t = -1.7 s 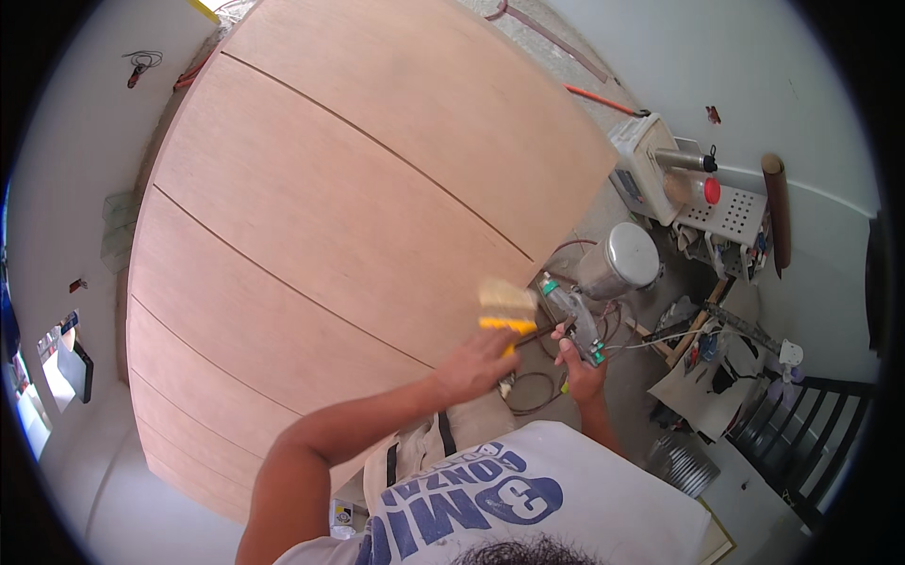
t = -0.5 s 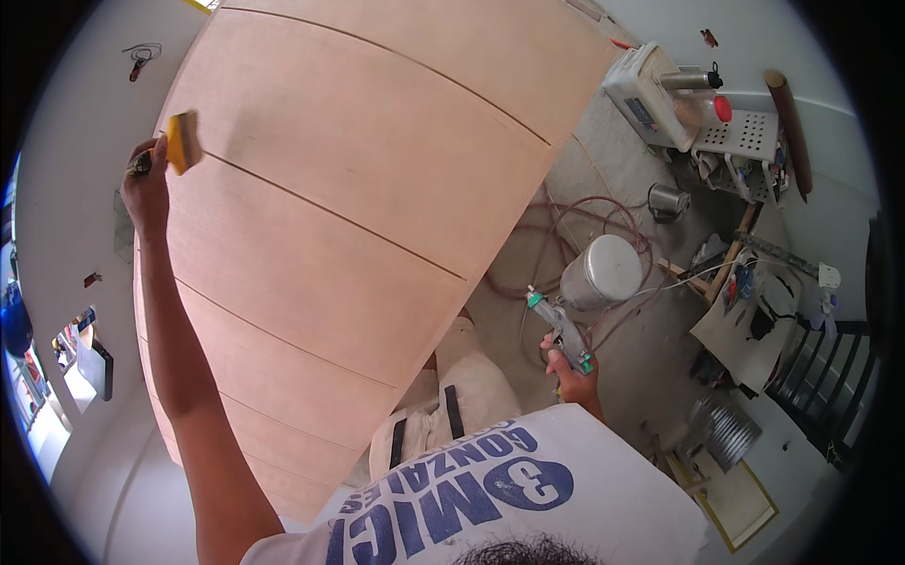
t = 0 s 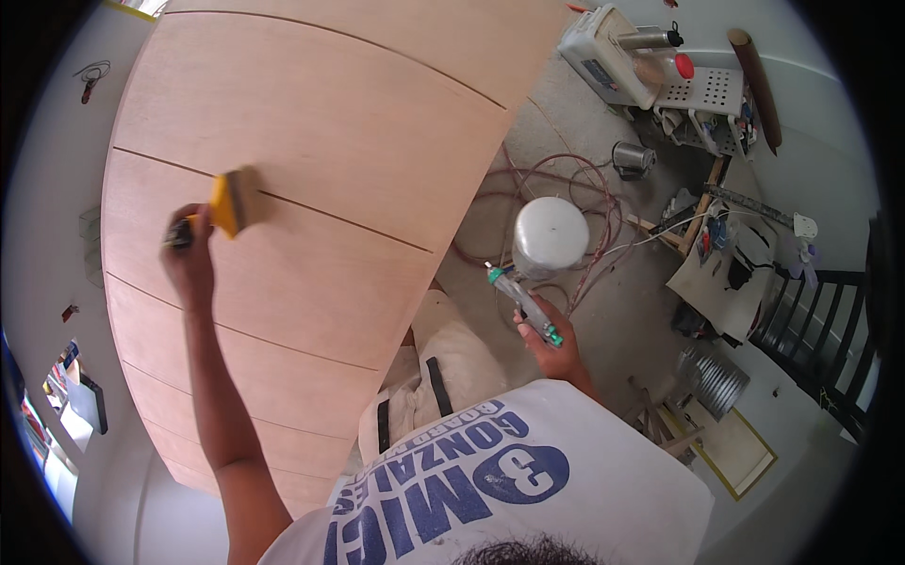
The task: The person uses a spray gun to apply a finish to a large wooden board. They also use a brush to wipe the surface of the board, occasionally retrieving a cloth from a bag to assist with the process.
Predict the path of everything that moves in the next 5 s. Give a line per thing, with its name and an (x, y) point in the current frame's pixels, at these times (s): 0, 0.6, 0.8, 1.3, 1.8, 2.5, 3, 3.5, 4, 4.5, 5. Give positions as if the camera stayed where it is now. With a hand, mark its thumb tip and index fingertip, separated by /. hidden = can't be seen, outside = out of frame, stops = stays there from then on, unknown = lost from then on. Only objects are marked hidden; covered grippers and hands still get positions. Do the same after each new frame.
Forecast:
silver spray gun: (530, 292) (440, 263) (379, 244) (183, 178) (124, 196) (128, 141) (196, 147) (537, 279) (562, 228) (525, 173) (533, 185)
yellow paintbrush: (225, 205) (232, 327) (236, 342) (234, 340) (257, 367) (344, 425) (391, 409) (255, 278) (462, 141) (144, 39) (204, 95)
red air hose: (566, 191) (539, 250) (508, 264) (313, 334) (273, 359) (270, 356) (369, 339) (519, 226) (519, 196) (495, 202) (491, 216)
left hand: (213, 211)/(214, 209) (207, 342)/(209, 336) (214, 356)/(217, 350) (211, 351)/(215, 344) (250, 324)/(263, 294) (325, 401)/(332, 365) (406, 389)/(425, 366) (222, 279)/(245, 273) (438, 118)/(432, 118) (129, 29)/(128, 30) (220, 127)/(225, 111)
right hand: (522, 328)/(524, 296) (443, 307)/(445, 271) (381, 295)/(382, 254) (190, 233)/(190, 192) (128, 245)/(134, 232) (135, 176)/(140, 164) (204, 206)/(214, 190) (521, 324)/(520, 309) (538, 267)/(539, 248) (514, 218)/(510, 200) (516, 228)/(514, 208)

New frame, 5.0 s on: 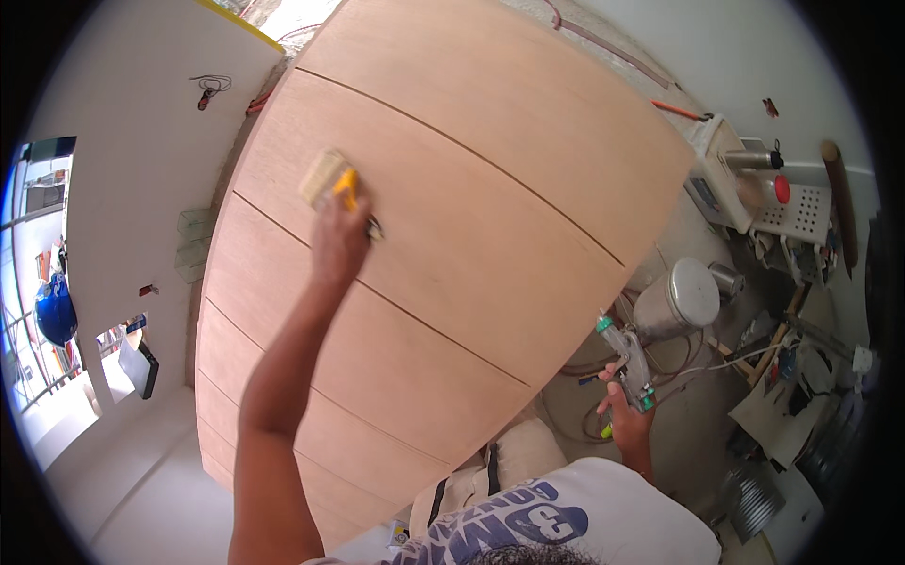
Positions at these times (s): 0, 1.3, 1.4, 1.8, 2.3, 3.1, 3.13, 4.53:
silver spray gun: (635, 347) (589, 415) (589, 400) (594, 378) (588, 440) (512, 499) (513, 499) (452, 493)
yellow paintbrush: (339, 185) (248, 223) (214, 195) (348, 210) (508, 497) (439, 491) (439, 488) (415, 480)
red air hose: (594, 370) (610, 407) (621, 400) (549, 407) (609, 448) (587, 475) (584, 476) (529, 501)
left hand: (354, 222)/(361, 208) (234, 218)/(235, 209) (207, 193)/(205, 185) (369, 249)/(371, 238) (500, 505)/(500, 497) (419, 487)/(420, 482) (417, 483)/(418, 478) (392, 477)/(394, 470)
right hand: (612, 385)/(615, 365) (569, 450)/(575, 427) (567, 439)/(574, 414) (571, 416)/(574, 396) (562, 467)/(568, 450) (500, 522)/(509, 501) (502, 522)/(511, 500) (449, 518)/(448, 500)

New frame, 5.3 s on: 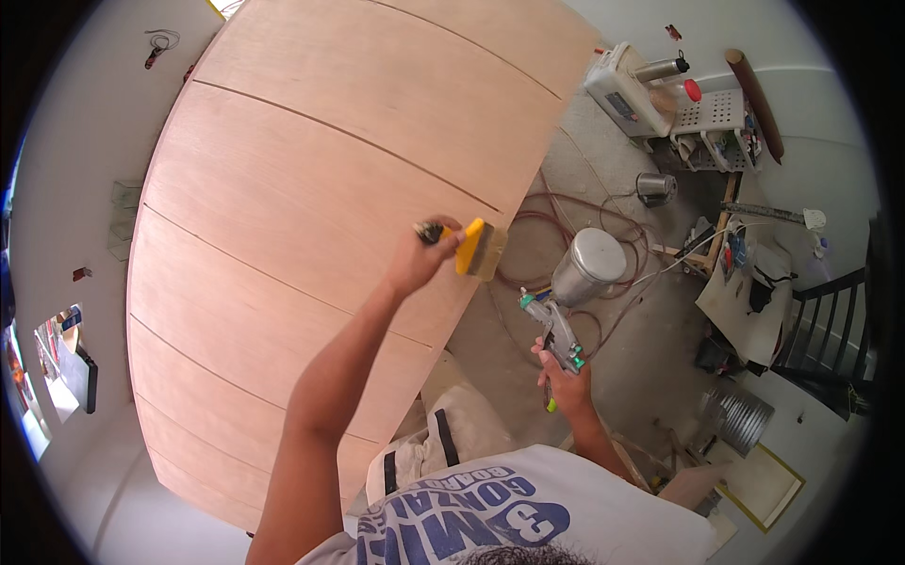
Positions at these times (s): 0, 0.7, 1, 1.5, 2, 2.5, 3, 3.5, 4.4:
silver spray gun: (560, 315) (513, 264) (504, 282) (534, 345) (516, 342) (515, 281) (469, 311) (449, 364) (407, 384)
yellow paintbrush: (472, 246) (151, 95) (108, 171) (471, 429) (98, 221) (162, 142) (221, 262) (332, 468) (303, 465)
red air hose: (559, 233) (576, 220) (577, 244) (592, 298) (575, 255) (581, 207) (554, 261) (543, 335) (503, 392)
left hand: (453, 234)/(448, 233) (150, 85)/(148, 88) (116, 164)/(110, 163) (454, 435)/(455, 427) (109, 221)/(105, 223) (145, 139)/(146, 140) (253, 288)/(245, 281) (328, 471)/(327, 467) (298, 467)/(297, 457)
right hand: (544, 353)/(543, 339) (503, 306)/(503, 282) (494, 324)/(493, 297) (515, 382)/(518, 360) (504, 379)/(509, 347) (504, 323)/(508, 288) (464, 353)/(464, 322) (440, 400)/(448, 368) (400, 418)/(404, 402)

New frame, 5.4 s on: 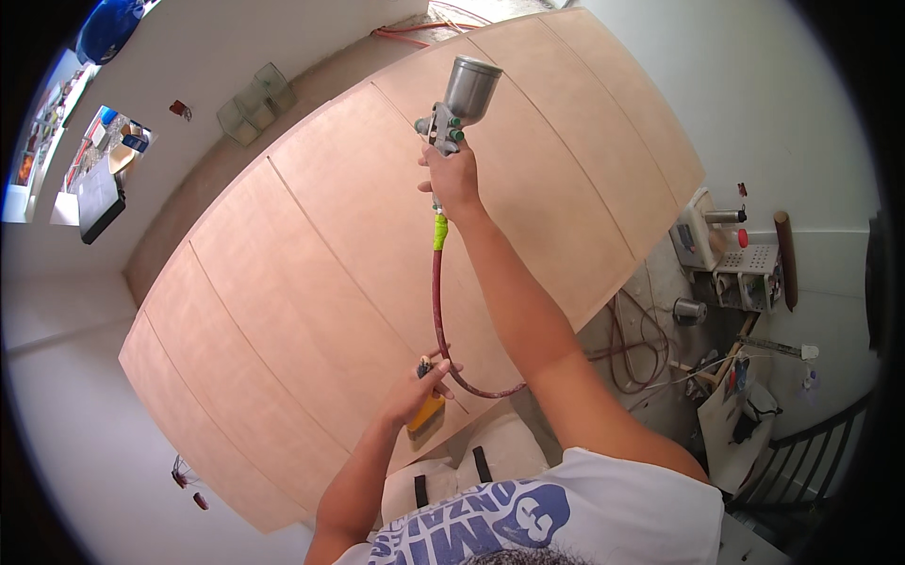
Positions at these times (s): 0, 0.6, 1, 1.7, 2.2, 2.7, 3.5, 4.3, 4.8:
silver spray gun: (450, 120) (468, 144) (480, 141) (474, 144) (468, 145) (472, 146) (475, 148) stops
yellow paintbrush: (424, 411) hidden hidden (292, 102) (294, 93) (298, 90) (277, 121) stops
red air hose: (444, 353) (495, 279) (512, 242) (512, 243) (506, 246) (508, 246) (507, 255) (517, 247) (505, 252)
left hand: (448, 367)/(451, 349) (354, 112)/(350, 105) (366, 96)/(362, 96) (365, 93)/(360, 93) (367, 99)/(370, 97) (368, 96)/(365, 95) (363, 96)/(360, 97) (357, 83)/(354, 85) (359, 98)/(366, 93)
right hand: (428, 150)/(433, 142) (451, 170)/(447, 167) (469, 161)/(470, 150) (464, 164)/(467, 148) (457, 167)/(460, 150) (460, 166)/(464, 150) (463, 170)/(459, 166) (470, 168)/(472, 153) (466, 173)/(462, 168)

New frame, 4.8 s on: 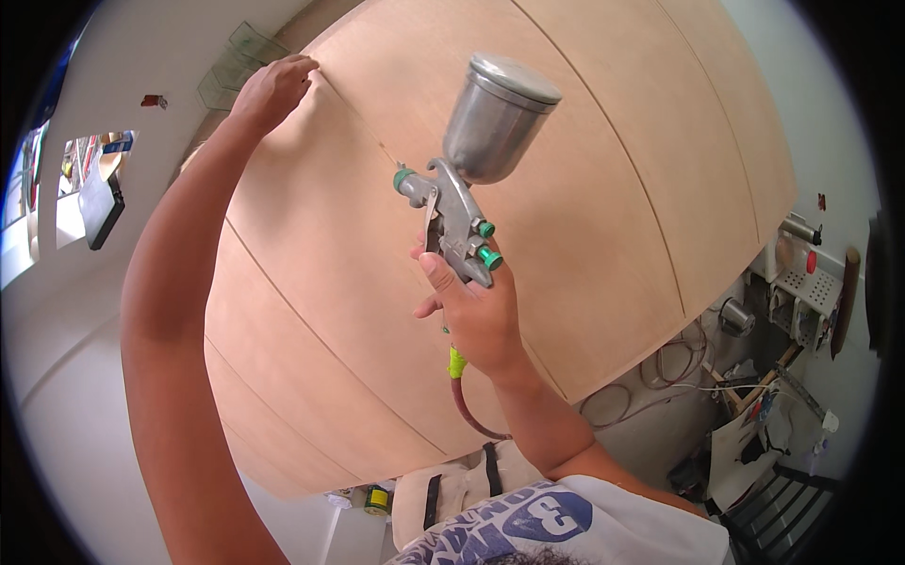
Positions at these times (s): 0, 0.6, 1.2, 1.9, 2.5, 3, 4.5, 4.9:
silver spray gun: (458, 196) (447, 208) (443, 208) (462, 203) (459, 206) (461, 205) (388, 290) (442, 220)
yellow paintbrush: (190, 160) (198, 146) (194, 150) (179, 143) (200, 114) (187, 118) (275, 308) (391, 521)
red air hose: (465, 412) (449, 416) (463, 409) (478, 404) (480, 404) (481, 403) (448, 449) (452, 446)
left hand: (298, 84)/(311, 72) (299, 86)/(309, 82) (308, 76)/(301, 80) (297, 63)/(290, 68) (306, 72)/(300, 74) (304, 70)/(301, 71) (305, 299)/(292, 271) (346, 453)/(356, 453)
right hand: (425, 257)/(428, 228) (420, 269)/(422, 241) (415, 267)/(421, 237) (430, 261)/(434, 235) (428, 263)/(430, 237) (432, 259)/(436, 232) (380, 351)/(393, 287) (411, 283)/(425, 257)

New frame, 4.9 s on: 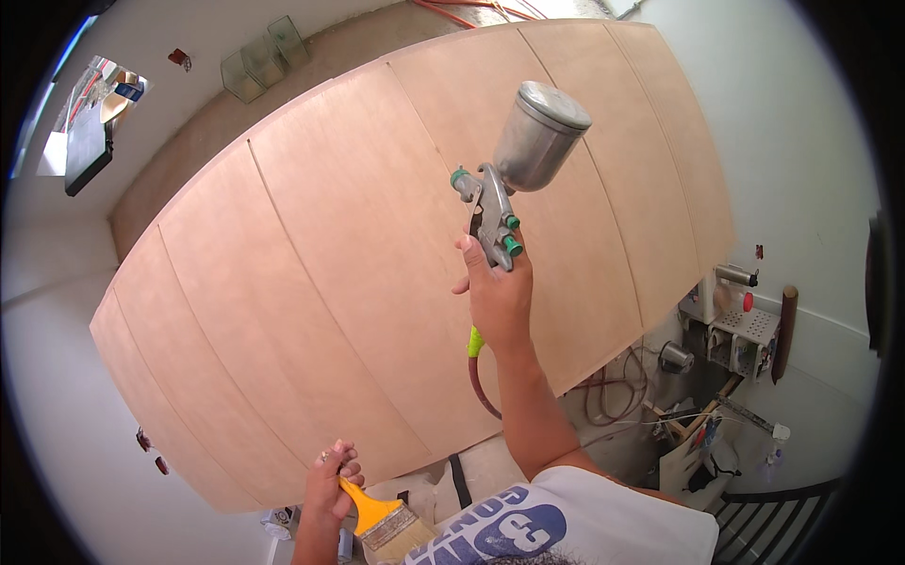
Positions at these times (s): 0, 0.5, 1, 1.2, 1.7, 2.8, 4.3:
silver spray gun: (498, 195) (570, 322) (564, 449) (573, 454) (581, 437) (589, 454) (528, 245)
yellow paintbrush: (378, 518) (316, 474) (445, 445) (515, 444) (476, 284) (514, 489) (375, 244)
red air hose: (481, 394) (518, 470) (637, 447) (637, 442) (647, 431) (620, 403) (498, 430)
left hand: (330, 441)/(339, 443) (283, 470)/(289, 462) (435, 445)/(430, 432) (507, 442)/(503, 430) (478, 274)/(472, 264) (500, 495)/(506, 485) (353, 228)/(353, 219)
right hand: (467, 238)/(472, 226) (537, 363)/(539, 342) (544, 471)/(550, 455) (553, 478)/(567, 455) (559, 462)/(574, 438) (564, 476)/(569, 461) (494, 291)/(499, 263)

